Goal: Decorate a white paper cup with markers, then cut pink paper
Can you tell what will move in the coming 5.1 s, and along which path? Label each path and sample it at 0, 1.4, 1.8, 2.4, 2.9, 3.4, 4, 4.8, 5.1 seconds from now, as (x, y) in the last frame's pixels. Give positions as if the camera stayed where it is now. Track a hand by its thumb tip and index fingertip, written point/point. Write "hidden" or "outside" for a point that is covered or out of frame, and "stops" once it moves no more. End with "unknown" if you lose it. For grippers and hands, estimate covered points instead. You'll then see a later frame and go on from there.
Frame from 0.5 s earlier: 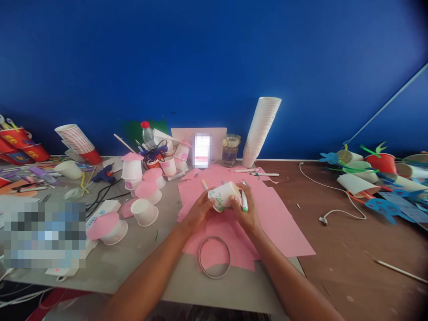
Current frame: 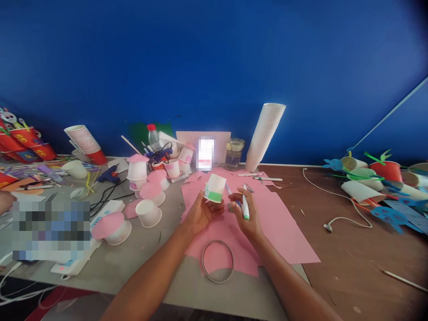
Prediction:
left hand: (202, 188)/(217, 196) (211, 197)/(221, 196) (214, 199)/(220, 194) (222, 204)/(223, 194) (223, 205)/(219, 194) (224, 205)/(219, 196) (223, 205)/(218, 196) (226, 208)/(216, 191) (226, 208)/(216, 193)
right hand: (233, 203)/(237, 190) (229, 206)/(231, 194) (232, 205)/(235, 192) (231, 205)/(232, 193) (230, 205)/(230, 193) stops

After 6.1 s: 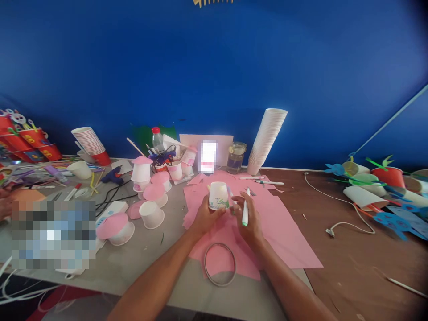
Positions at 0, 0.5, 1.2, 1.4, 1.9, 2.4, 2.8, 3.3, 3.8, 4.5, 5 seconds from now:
white marker with green end: (245, 210) (247, 220) (243, 219) (244, 219) (247, 216) (247, 216) (247, 216) (249, 216) (247, 216) (248, 215) (245, 219)
right hand: (236, 206)/(238, 193) (236, 212)/(229, 208) (232, 211)/(229, 208) (233, 210)/(230, 207) (235, 208)/(233, 205) (236, 208)/(233, 205) (236, 208)/(233, 205) (237, 207)/(234, 205) (236, 208)/(233, 205) (236, 208)/(233, 204) (234, 211)/(229, 207)

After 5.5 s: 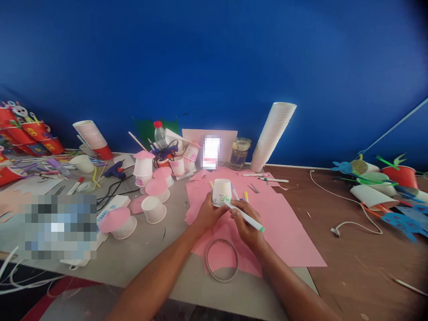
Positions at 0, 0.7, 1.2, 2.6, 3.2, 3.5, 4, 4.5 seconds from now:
white paper cup with green drawings: (222, 193) (222, 193) (222, 193) (218, 191) (214, 189) stops
white marker with green end: (246, 217) (247, 215) (248, 214) (253, 212) (245, 208) (243, 208) (242, 208) (242, 204)
left hand: (231, 203)/(221, 194) (230, 204)/(222, 195) (231, 204)/(221, 195) (226, 202)/(218, 192) (221, 199)/(213, 188) (221, 199)/(214, 191) stops
right hand: (235, 209)/(231, 204) (236, 207)/(232, 204) (236, 206)/(233, 203) (243, 202)/(241, 192) (238, 204)/(237, 193) stops

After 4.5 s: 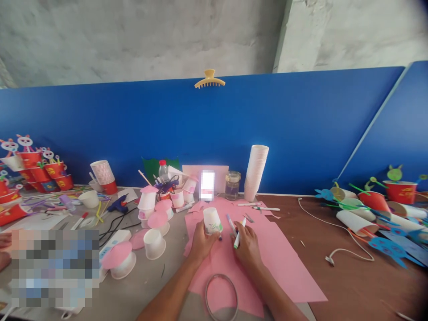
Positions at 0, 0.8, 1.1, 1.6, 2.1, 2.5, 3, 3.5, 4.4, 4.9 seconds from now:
white marker with green end: (239, 235) (238, 236) (239, 234) (236, 249) (234, 250) (235, 250) (231, 250) stops
right hand: (235, 234)/(233, 223) (234, 237)/(231, 224) (234, 233)/(232, 220) (229, 243)/(224, 232) (226, 243)/(220, 235) (227, 242)/(222, 234) (224, 244)/(219, 235) stops

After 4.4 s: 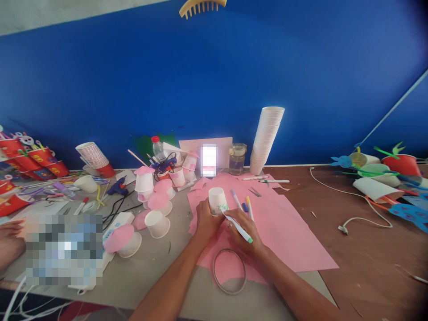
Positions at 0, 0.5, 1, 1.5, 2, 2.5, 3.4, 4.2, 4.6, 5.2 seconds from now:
white marker with green end: (238, 227) (239, 227) (239, 227) (239, 227) (241, 228) (250, 215) (242, 223) stops
right hand: (230, 221)/(223, 215) (231, 222)/(223, 215) (231, 221)/(223, 215) (231, 221)/(223, 215) (233, 220)/(227, 213) (242, 211)/(241, 197) (234, 219)/(228, 213) stops

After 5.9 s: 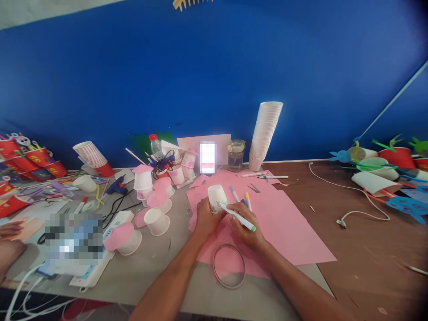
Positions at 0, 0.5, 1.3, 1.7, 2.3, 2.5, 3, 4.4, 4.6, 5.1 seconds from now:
white paper cup with green drawings: (217, 198) (217, 198) (217, 198) (216, 198) (216, 198) (216, 198) (216, 196) (208, 196) (214, 199) (219, 202)
white marker with green end: (239, 218) (240, 218) (240, 218) (243, 216) (248, 211) (250, 207) (245, 204) stops
left hand: (225, 208)/(217, 203) (225, 208)/(217, 203) (226, 208)/(218, 205) (226, 208)/(218, 202) (226, 208)/(219, 201) (226, 208)/(220, 203) (225, 207)/(219, 201) (211, 207)/(204, 197) (219, 210)/(211, 198) (220, 213)/(214, 192)
right hand: (232, 214)/(226, 209) (232, 214)/(226, 209) (232, 214)/(227, 209) (235, 212)/(230, 205) (240, 207)/(238, 196) (243, 203)/(242, 193) (239, 208)/(235, 198) stops

